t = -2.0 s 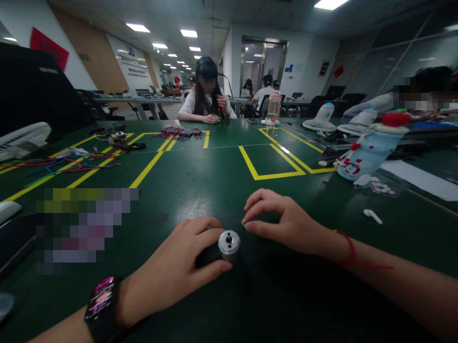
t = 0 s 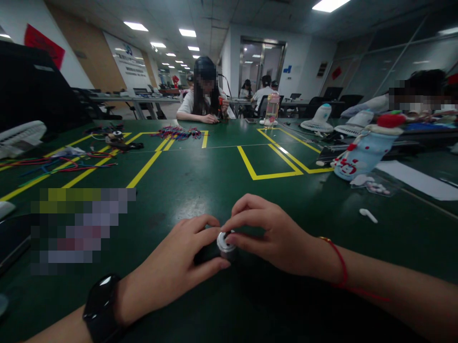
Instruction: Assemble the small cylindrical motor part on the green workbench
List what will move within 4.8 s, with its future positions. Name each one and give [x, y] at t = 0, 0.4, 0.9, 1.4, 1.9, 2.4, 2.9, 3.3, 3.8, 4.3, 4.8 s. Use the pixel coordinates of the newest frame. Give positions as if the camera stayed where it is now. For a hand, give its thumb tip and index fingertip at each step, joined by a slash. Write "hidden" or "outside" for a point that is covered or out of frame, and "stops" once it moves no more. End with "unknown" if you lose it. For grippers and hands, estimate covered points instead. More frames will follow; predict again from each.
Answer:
small metal ring bearing: [227, 234] [232, 233] [232, 233] [232, 233] [259, 237] [258, 246] [258, 246] [256, 245] [229, 232] stops
left hand: [225, 262]/[231, 242] [230, 262]/[233, 246] [237, 256]/[240, 241] [233, 258]/[237, 242] [242, 257]/[244, 241] [234, 258]/[237, 244] [238, 258]/[242, 244] [235, 258]/[238, 242] [227, 258]/[230, 242] [235, 257]/[238, 242] [232, 261]/[235, 246]
right hand: [229, 240]/[222, 234] [262, 188]/[256, 191] [285, 170]/[280, 177] [249, 218]/[244, 212] [266, 242]/[261, 236] [269, 197]/[266, 196] [283, 182]/[281, 185] [262, 250]/[258, 241] [233, 235]/[230, 230] [280, 173]/[278, 178] [272, 183]/[271, 188]

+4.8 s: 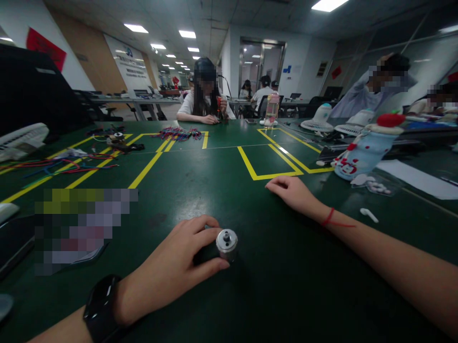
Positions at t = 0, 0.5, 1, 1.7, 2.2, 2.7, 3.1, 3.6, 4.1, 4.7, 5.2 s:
small metal ring bearing: [227, 235] [225, 226] [250, 243] [255, 244] [236, 225] [227, 238] [227, 238] [227, 238] [249, 241] [253, 248] [253, 248]
left hand: [227, 261]/[230, 247] [221, 262]/[224, 247] [233, 253]/[236, 240] [235, 254]/[238, 240] [226, 259]/[228, 244] [227, 263]/[229, 247] [226, 263]/[229, 247] [230, 267]/[233, 250] [232, 267]/[234, 251] [230, 259]/[233, 246] [232, 259]/[235, 245]
right hand: [267, 186]/[267, 190] [226, 230]/[222, 227] [255, 250]/[250, 244] [273, 192]/[271, 192] [239, 229]/[235, 225] [250, 202]/[246, 203] [274, 179]/[273, 183] [248, 223]/[244, 216] [254, 247]/[250, 242] [266, 198]/[264, 199] [265, 222]/[262, 215]

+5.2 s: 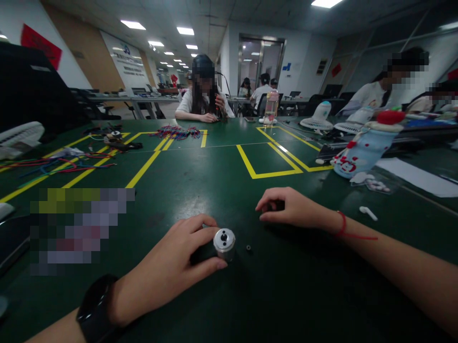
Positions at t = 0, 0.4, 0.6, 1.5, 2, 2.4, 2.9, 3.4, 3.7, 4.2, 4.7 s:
small metal ring bearing: [248, 248] [234, 235] [210, 233] [220, 236] [220, 236] [237, 224] [247, 246] [247, 246] [247, 246] [220, 230] [229, 237]
left hand: [224, 261]/[228, 245] [220, 260]/[223, 245] [212, 264]/[215, 247] [222, 265]/[226, 247] [219, 263]/[222, 246] [226, 258]/[227, 244] [227, 252]/[228, 240] [226, 261]/[229, 245] [221, 260]/[225, 246] [219, 259]/[223, 245] [232, 262]/[232, 247]
right hand: [261, 219]/[258, 212] [236, 243]/[233, 235] [212, 241]/[210, 232] [268, 176]/[266, 182] [232, 225]/[229, 217] [240, 228]/[238, 226] [251, 227]/[251, 223] [268, 182]/[269, 189] [255, 218]/[255, 213] [224, 234]/[224, 230] [253, 204]/[253, 206]

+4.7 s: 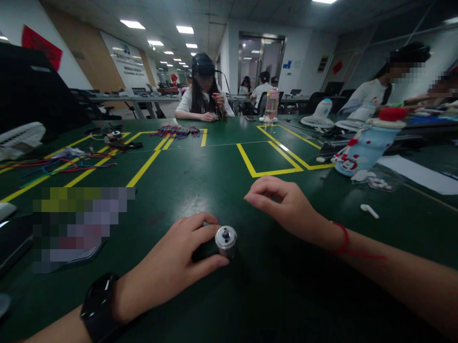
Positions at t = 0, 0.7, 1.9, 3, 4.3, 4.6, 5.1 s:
small metal ring bearing: [225, 232] [225, 232] [225, 232] [222, 230] [223, 232] [245, 222] [249, 243]
right hand: [250, 199]/[250, 202] [261, 195]/[262, 200] [262, 184]/[260, 186] [226, 237]/[225, 232] [228, 237]/[225, 227] [251, 225]/[249, 224] [258, 208]/[253, 207]

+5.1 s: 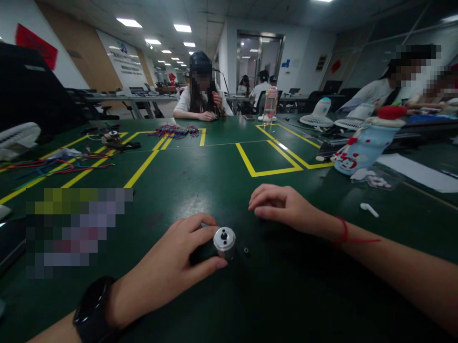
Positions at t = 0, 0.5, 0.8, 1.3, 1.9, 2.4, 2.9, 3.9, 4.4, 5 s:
small metal ring bearing: [246, 251] [246, 251] [239, 252] [217, 234] [217, 234] [211, 240] [243, 247] [254, 252] [228, 235] [226, 237]
left hand: [223, 261]/[227, 245] [225, 262]/[229, 247] [219, 262]/[223, 248] [209, 263]/[215, 244] [220, 262]/[225, 245] [211, 268]/[215, 249] [224, 257]/[227, 242] [230, 261]/[234, 246] [224, 264]/[228, 248] [230, 264]/[232, 247]
right hand: [256, 213]/[251, 212] [265, 196]/[264, 197] [245, 263]/[240, 252] [210, 241]/[207, 229] [268, 174]/[265, 179] [212, 250]/[205, 239] [251, 254]/[245, 249] [270, 214]/[264, 204] [232, 241]/[230, 232] [251, 204]/[249, 205]

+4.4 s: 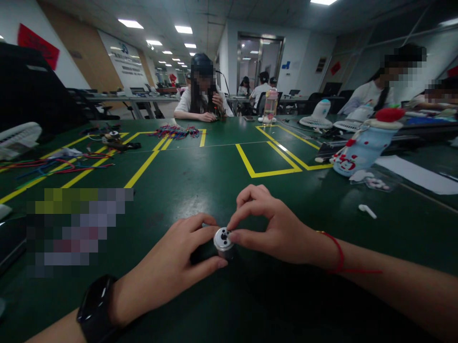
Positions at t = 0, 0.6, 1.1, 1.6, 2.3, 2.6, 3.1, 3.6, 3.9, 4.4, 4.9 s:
small metal ring bearing: [228, 232] [227, 235] [227, 235] [215, 236] [242, 248] [255, 256] [255, 256] [255, 256] [236, 224] [222, 236] [222, 236]
left hand: [224, 260]/[228, 245] [230, 259]/[232, 244] [227, 264]/[231, 247] [214, 264]/[219, 246] [215, 266]/[219, 249] [218, 268]/[222, 250] [224, 269]/[227, 253] [223, 266]/[226, 251] [216, 270]/[220, 252] [213, 266]/[219, 248] [223, 265]/[227, 250]
right hand: [232, 238]/[230, 229] [250, 203]/[249, 204] [276, 171]/[272, 176] [217, 249]/[211, 234] [248, 254]/[242, 249] [254, 257]/[243, 246] [283, 168]/[281, 174] [271, 264]/[257, 244] [239, 233]/[237, 226] [251, 189]/[253, 194] [282, 166]/[281, 173]

